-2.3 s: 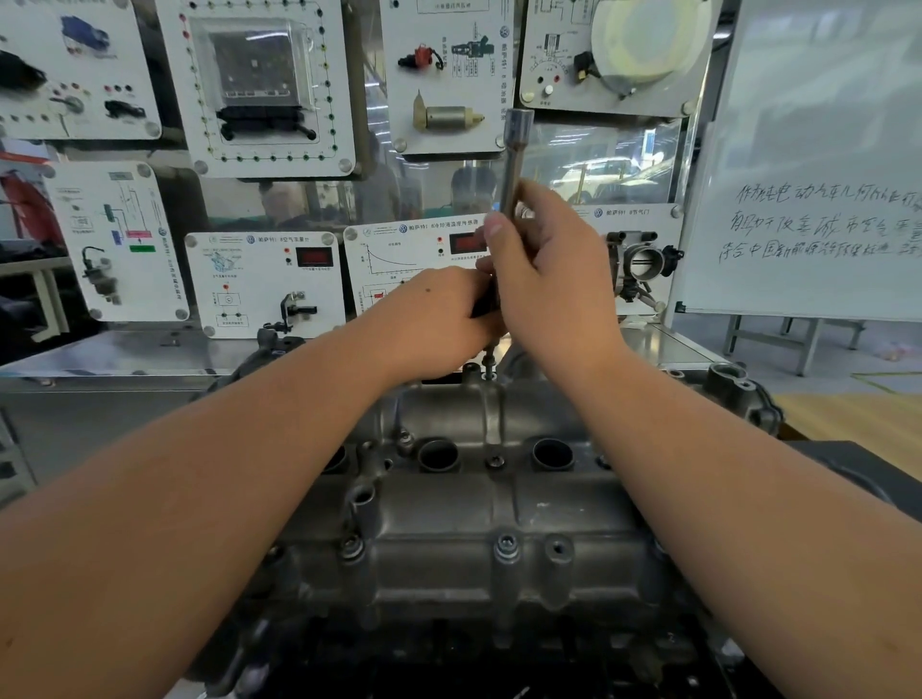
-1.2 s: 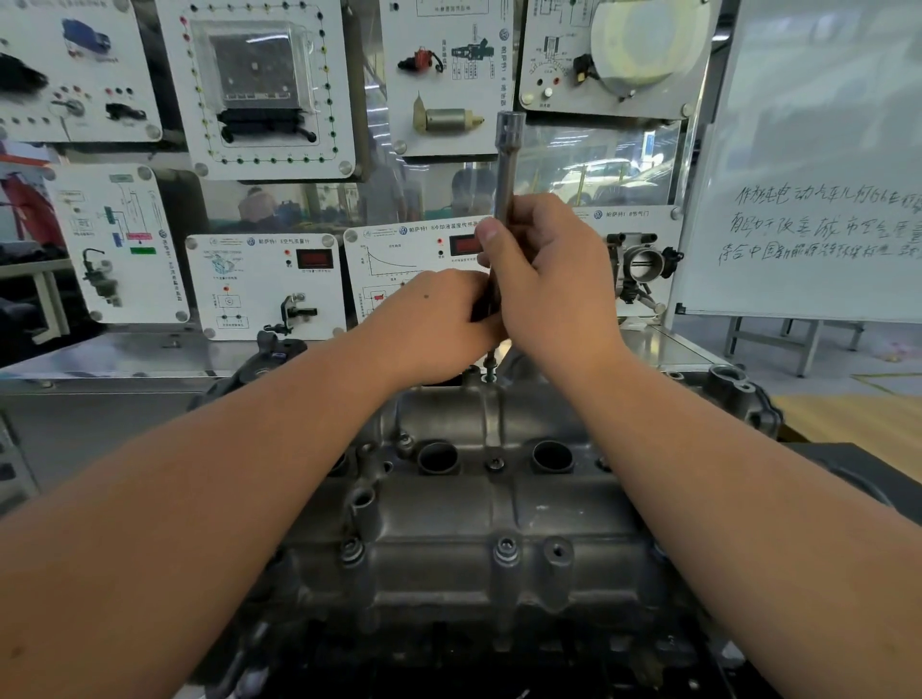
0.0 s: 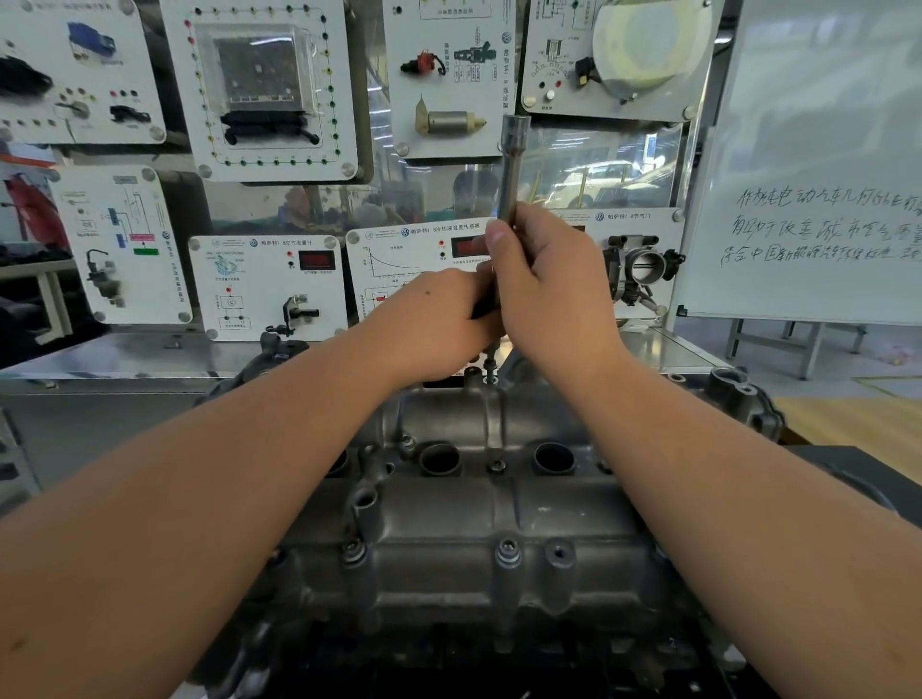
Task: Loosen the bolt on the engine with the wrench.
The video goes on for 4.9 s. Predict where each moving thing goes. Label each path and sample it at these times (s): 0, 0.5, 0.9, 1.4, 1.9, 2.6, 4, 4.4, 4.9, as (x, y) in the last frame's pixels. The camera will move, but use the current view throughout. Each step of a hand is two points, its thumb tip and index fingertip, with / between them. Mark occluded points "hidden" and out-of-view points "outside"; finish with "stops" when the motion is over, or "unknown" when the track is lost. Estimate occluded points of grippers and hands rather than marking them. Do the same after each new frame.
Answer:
right hand: (491, 224)/(489, 240) (486, 220)/(481, 231) (491, 224)/(488, 224) (480, 229)/(490, 208) (477, 232)/(493, 211) (496, 223)/(489, 228) (477, 228)/(492, 207) (495, 227)/(493, 246) (484, 230)/(488, 238)

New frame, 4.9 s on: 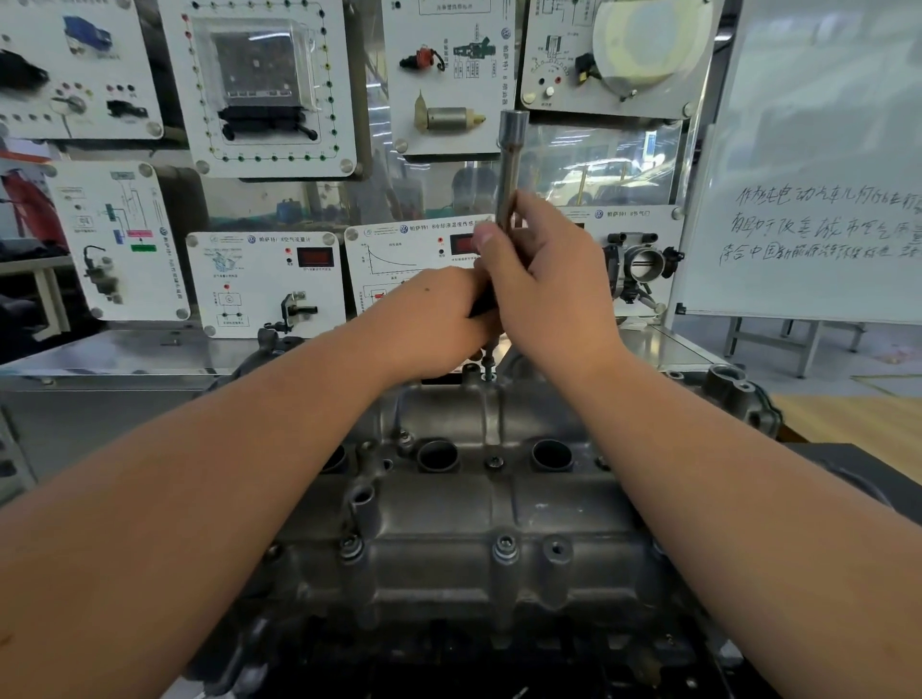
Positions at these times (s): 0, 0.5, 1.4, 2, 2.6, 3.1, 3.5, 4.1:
right hand: (482, 227)/(486, 234) (472, 230)/(485, 226) (482, 224)/(481, 223) (477, 224)/(490, 209) (482, 221)/(489, 229) (484, 222)/(479, 236) (481, 225)/(485, 210) (500, 217)/(490, 231)

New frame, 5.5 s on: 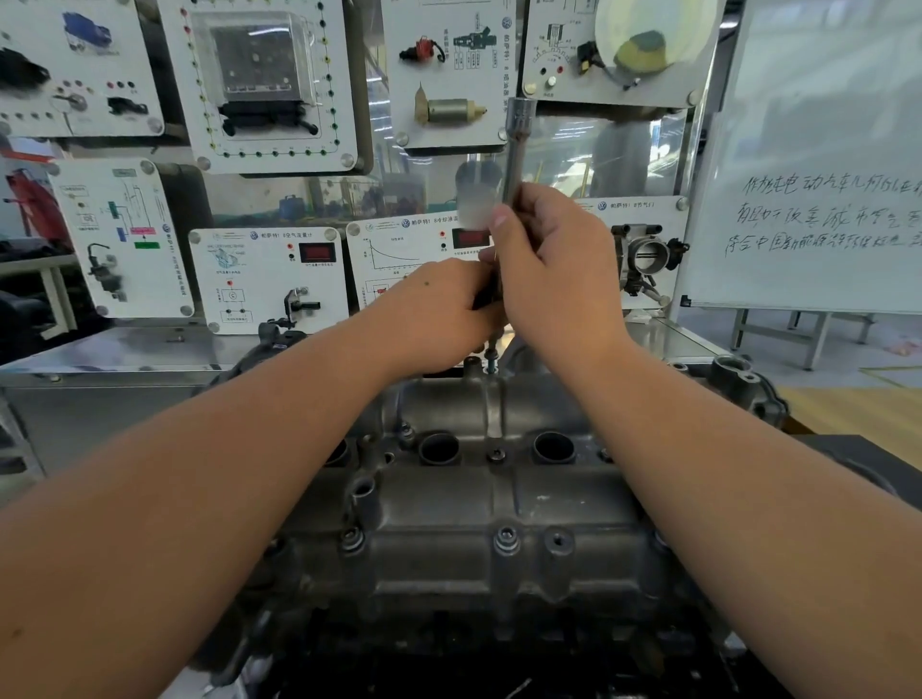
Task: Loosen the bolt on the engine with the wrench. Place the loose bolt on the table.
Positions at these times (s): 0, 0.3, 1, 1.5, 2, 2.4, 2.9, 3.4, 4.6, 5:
long steel socket wrench: (507, 222) (503, 220) (501, 219) (502, 220) (500, 220) (479, 219) (412, 178) (432, 194) hidden outside
long dark metal bolt: (491, 362) (491, 361) (490, 359) (490, 360) (491, 359) (489, 360) (490, 366) (491, 308) hidden hidden
left hand: (498, 302)/(499, 318) (515, 306)/(500, 321) (495, 303)/(503, 319) (495, 307)/(505, 320) (493, 308)/(510, 319) (501, 290)/(486, 318) (459, 232)/(455, 264) (474, 250)/(464, 285) unknown
right hand: (500, 206)/(487, 206) (488, 212)/(492, 200) (475, 214)/(485, 211) (488, 215)/(498, 257) (492, 218)/(482, 215) (520, 208)/(500, 189) (484, 336)/(487, 330) (494, 243)/(500, 233) unknown

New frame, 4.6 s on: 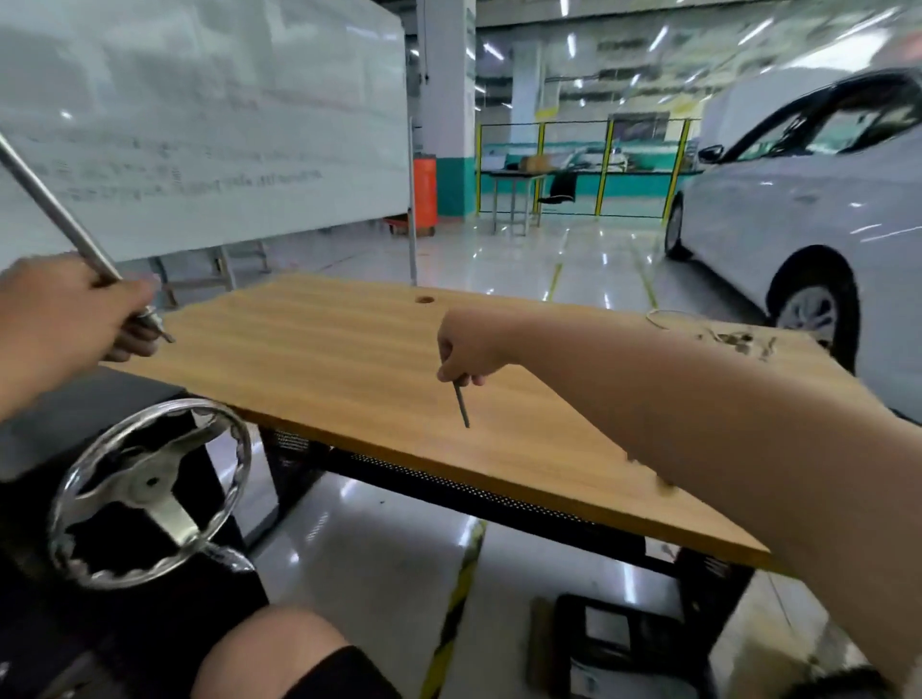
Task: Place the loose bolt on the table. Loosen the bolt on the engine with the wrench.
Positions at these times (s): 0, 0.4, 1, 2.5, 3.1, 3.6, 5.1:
long steel socket wrench: hidden (207, 245) outside hidden hidden hidden hidden
long dark metal bolt: (461, 402) (577, 442) hidden hidden hidden hidden hidden
right hand: (443, 373)/(461, 381) (557, 416)/(577, 424) (292, 352)/(332, 356) unknown

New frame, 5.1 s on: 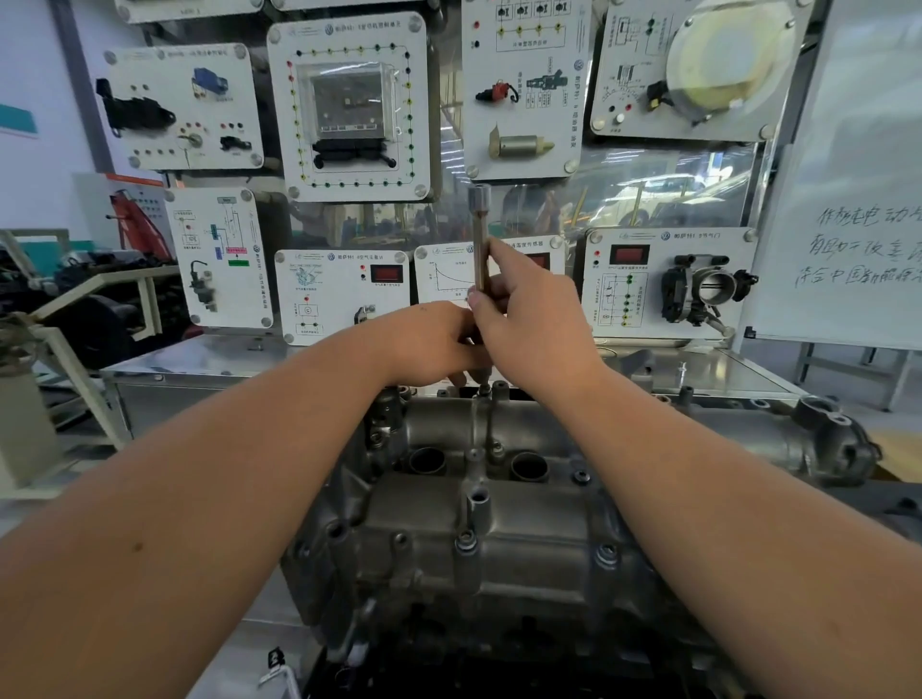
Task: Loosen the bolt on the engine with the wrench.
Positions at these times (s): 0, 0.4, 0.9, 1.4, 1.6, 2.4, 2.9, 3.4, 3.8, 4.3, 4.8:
right hand: (475, 289)/(470, 249) (477, 288)/(473, 275) (478, 281)/(483, 283) (479, 285)/(487, 289) (481, 283)/(492, 234) (470, 281)/(479, 257) (470, 282)/(478, 278) (478, 280)/(483, 273) (466, 283)/(483, 244) (473, 284)/(479, 262) (468, 288)/(474, 276)

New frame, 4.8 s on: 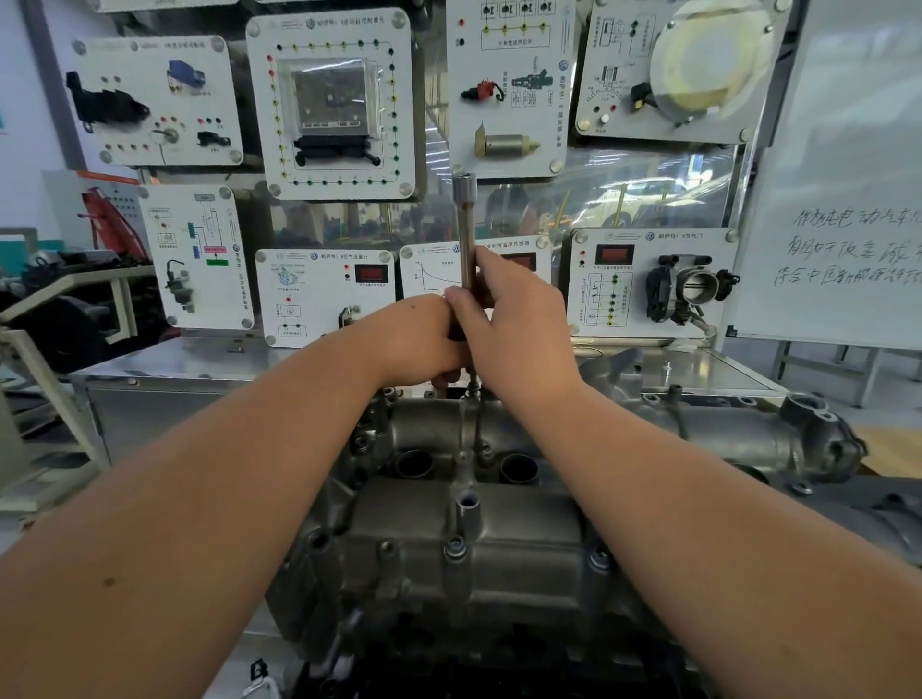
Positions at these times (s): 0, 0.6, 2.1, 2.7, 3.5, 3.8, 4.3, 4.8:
right hand: (455, 286)/(461, 274) (463, 278)/(472, 236) (472, 276)/(478, 262) (465, 276)/(471, 254) (476, 274)/(494, 213) (465, 275)/(483, 219) (460, 281)/(485, 212) (465, 281)/(480, 220)

